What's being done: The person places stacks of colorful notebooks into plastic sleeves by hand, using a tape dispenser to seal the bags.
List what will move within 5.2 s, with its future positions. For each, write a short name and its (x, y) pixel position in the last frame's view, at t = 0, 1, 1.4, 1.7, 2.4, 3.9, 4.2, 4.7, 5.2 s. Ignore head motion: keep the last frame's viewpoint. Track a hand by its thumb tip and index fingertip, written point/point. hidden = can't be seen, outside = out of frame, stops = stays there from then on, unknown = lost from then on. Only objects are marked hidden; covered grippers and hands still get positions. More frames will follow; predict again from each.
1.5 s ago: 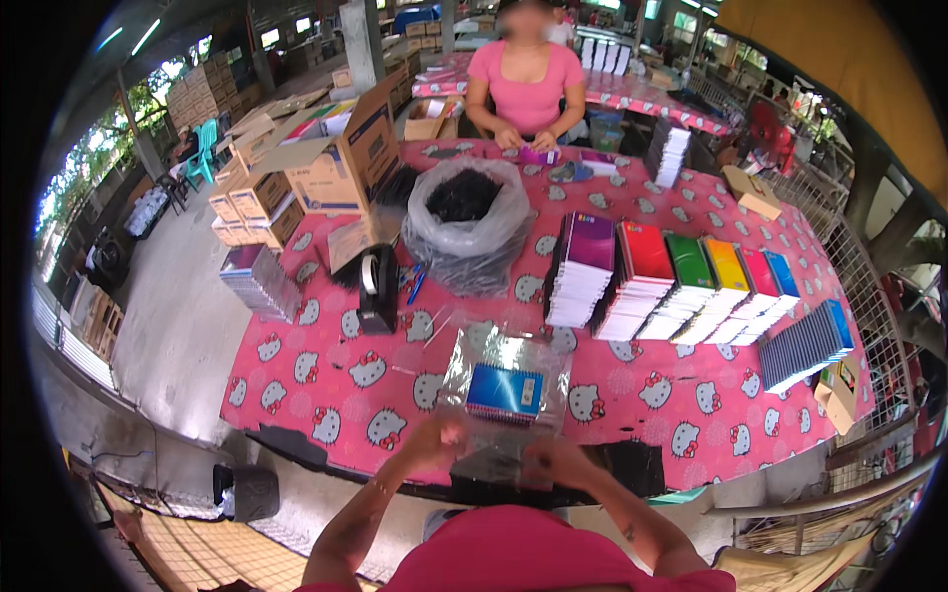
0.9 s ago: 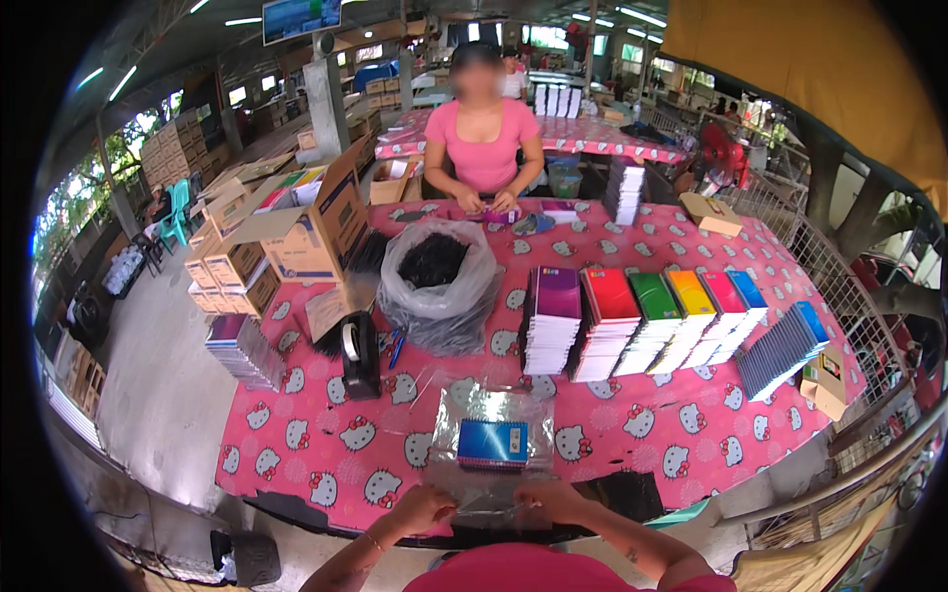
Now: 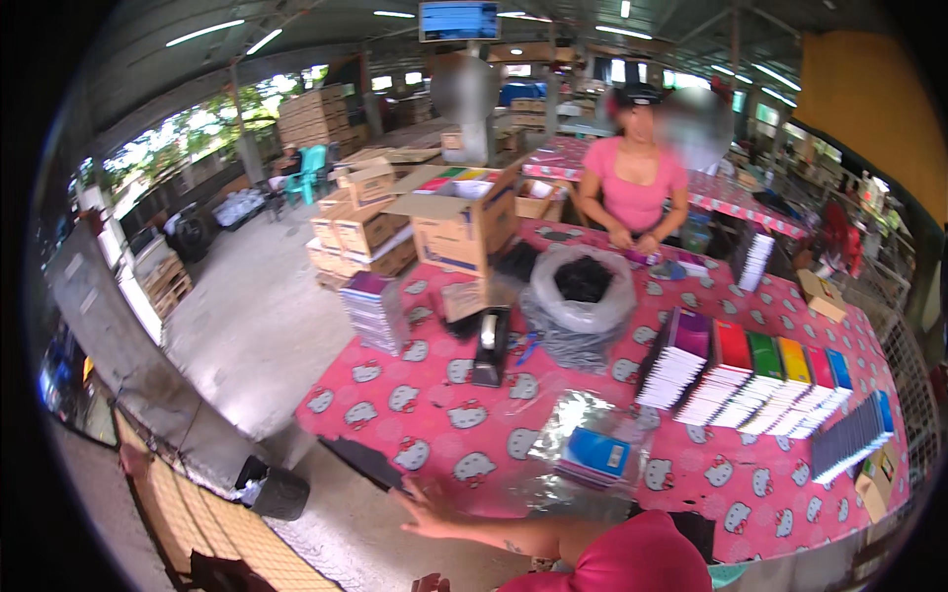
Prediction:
left hand: (447, 581)/(439, 574) (428, 591)/(420, 579) (439, 585)/(433, 573) (449, 575)/(443, 563) (443, 537)/(442, 527) (482, 505)/(479, 496) (503, 488)/(499, 479) (528, 467)/(526, 457) (532, 470)/(531, 461)
right hand: (407, 521)/(394, 489) (417, 508)/(398, 484) (416, 504)/(396, 481) (413, 503)/(395, 481) (408, 500)/(391, 479) (411, 495)/(401, 478) (414, 486)/(406, 471) (427, 469)/(425, 455) (490, 467)/(486, 459)

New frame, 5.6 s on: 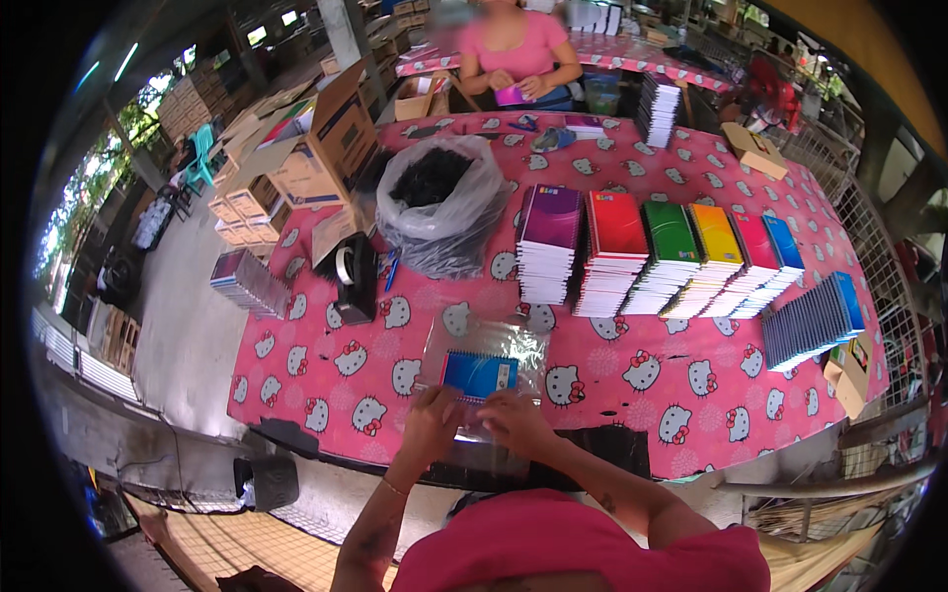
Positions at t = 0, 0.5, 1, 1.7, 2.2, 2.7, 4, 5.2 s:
small stack of spiral notebooks with blue cover: (480, 377) (490, 376) (490, 381) (480, 401) (481, 379) stops
left hand: (458, 407)/(454, 393) (461, 370)/(454, 382) (480, 393)/(460, 357) (489, 422)/(466, 368) (467, 362)/(450, 377) (445, 400)/(442, 405) (434, 399)/(434, 389) (472, 337)/(474, 334)
right hand: (492, 420)/(488, 405) (509, 384)/(513, 378) (513, 397)/(530, 367) (483, 424)/(494, 377) (505, 389)/(510, 378) (520, 420)/(527, 411) (505, 421)/(513, 407) (456, 428)/(458, 395)

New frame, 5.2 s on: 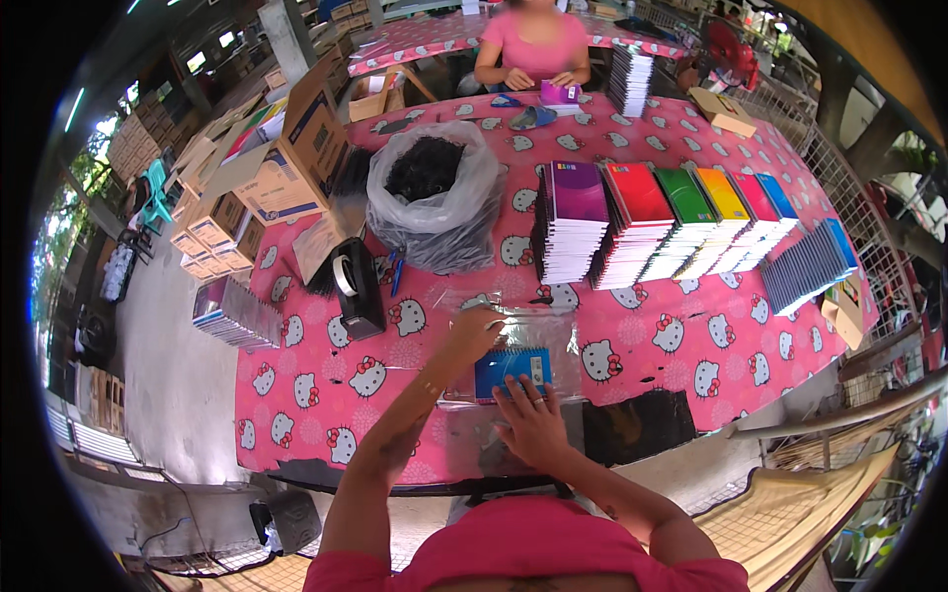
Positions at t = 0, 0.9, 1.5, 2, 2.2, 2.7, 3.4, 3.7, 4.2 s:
left hand: (496, 329)/(496, 326) (505, 325)/(506, 318) (534, 407)/(540, 393) (508, 320)/(510, 315) (514, 320)/(513, 313) (511, 344)/(511, 341) (517, 386)/(520, 373) (517, 392)/(519, 368) (416, 355)/(409, 343)
right hand: (501, 427)/(497, 392) (506, 420)/(497, 390) (506, 401)/(500, 370) (497, 402)/(498, 361) (498, 401)/(501, 362) (492, 409)/(496, 371) (498, 422)/(501, 389) (506, 412)/(521, 370) (535, 408)/(538, 372)

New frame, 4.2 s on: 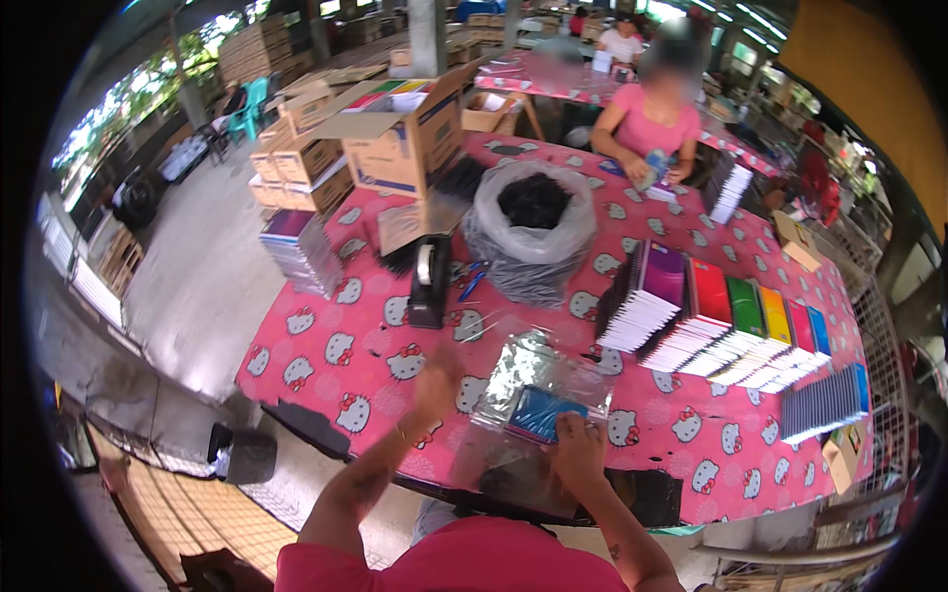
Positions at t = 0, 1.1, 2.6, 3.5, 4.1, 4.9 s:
left hand: (459, 362)/(456, 349) (543, 411)/(523, 406) (531, 409)/(533, 366) (459, 351)/(465, 341) (541, 384)/(547, 376) (543, 384)/(551, 360)
right hand: (546, 449)/(562, 417) (538, 449)/(554, 418) (542, 431)/(574, 373) (519, 405)/(530, 385) (565, 425)/(580, 395) (555, 381)/(558, 354)

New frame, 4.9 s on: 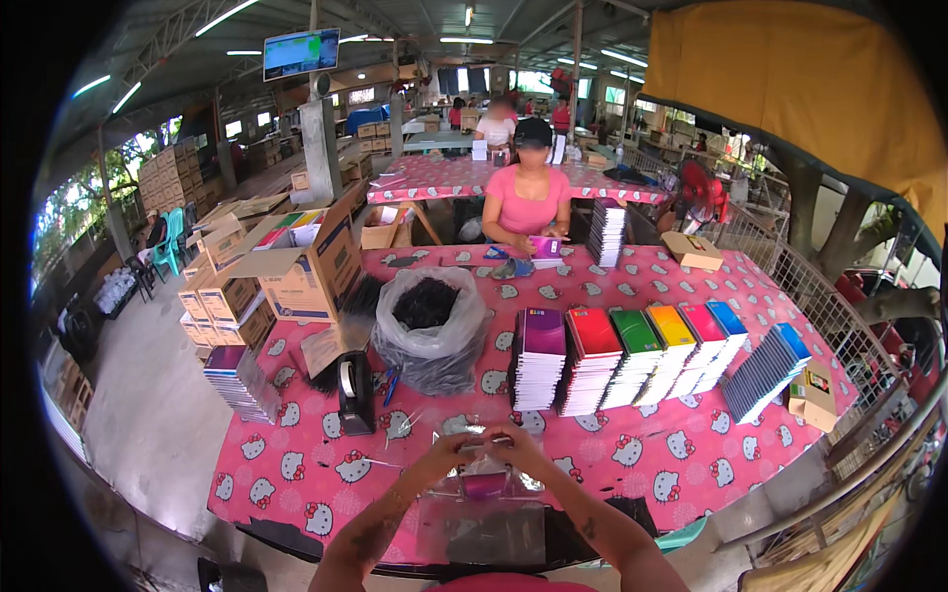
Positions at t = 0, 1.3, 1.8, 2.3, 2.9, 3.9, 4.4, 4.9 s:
clear plastic sleeve: (483, 468) (464, 462) (472, 461) (470, 461) (476, 463) (483, 454) (474, 466) (472, 476)
left hand: (474, 457)/(477, 436) (361, 413)/(350, 411) (347, 412)/(348, 411) (425, 434)/(422, 429) (483, 441)/(477, 426) (463, 477)/(430, 443) (460, 456)/(456, 436) (343, 414)/(336, 410)
right hand: (482, 451)/(479, 429) (486, 459)/(488, 442) (493, 460)/(495, 443) (491, 460)/(496, 441) (493, 462)/(500, 447) (506, 472)/(505, 453) (502, 475)/(504, 448) (471, 500)/(471, 484)

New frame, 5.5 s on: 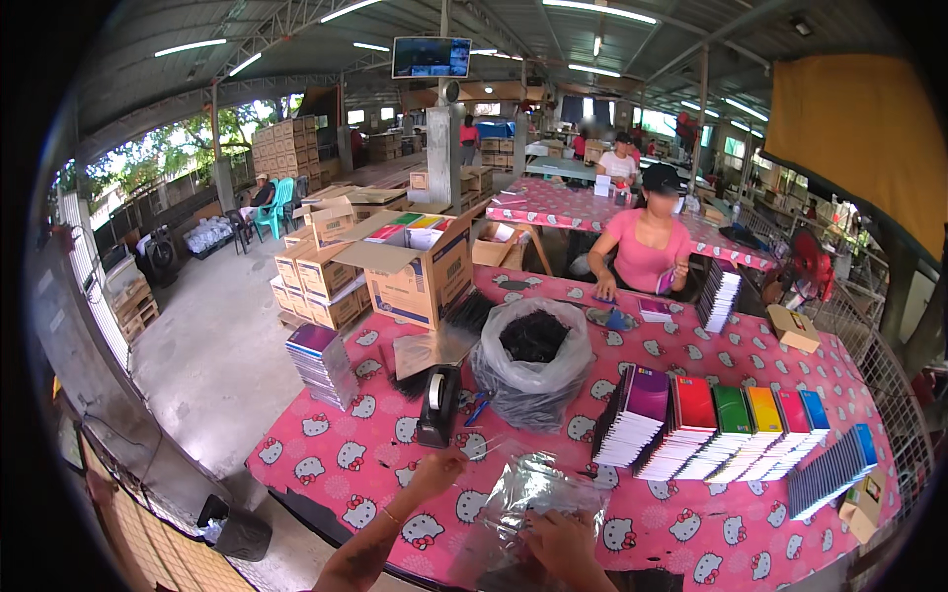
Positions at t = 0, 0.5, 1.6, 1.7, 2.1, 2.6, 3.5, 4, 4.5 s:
small stack of spiral notebooks with blue cover: (545, 527) (552, 524) (551, 511) (557, 507) (544, 514) (542, 531) (543, 516) (547, 513) (557, 512)
clear plastic sleeve: (539, 514) (548, 511) (549, 502) (555, 499) (542, 506) (543, 524) (538, 506) (545, 505) (558, 506)
left hand: (462, 464)/(460, 460) (506, 503)/(514, 496) (563, 509)/(573, 482) (569, 506)/(571, 464) (543, 514)/(553, 498) (541, 530)/(547, 518) (421, 415)/(419, 414) (535, 489)/(534, 482) (569, 488)/(566, 470)
right hand: (521, 536)/(528, 518) (523, 530)/(531, 511) (550, 548)/(549, 523) (555, 544)/(556, 520) (555, 511)/(558, 483) (559, 533)/(558, 514) (558, 515)/(565, 499) (564, 515)/(579, 495) (564, 516)/(579, 495)

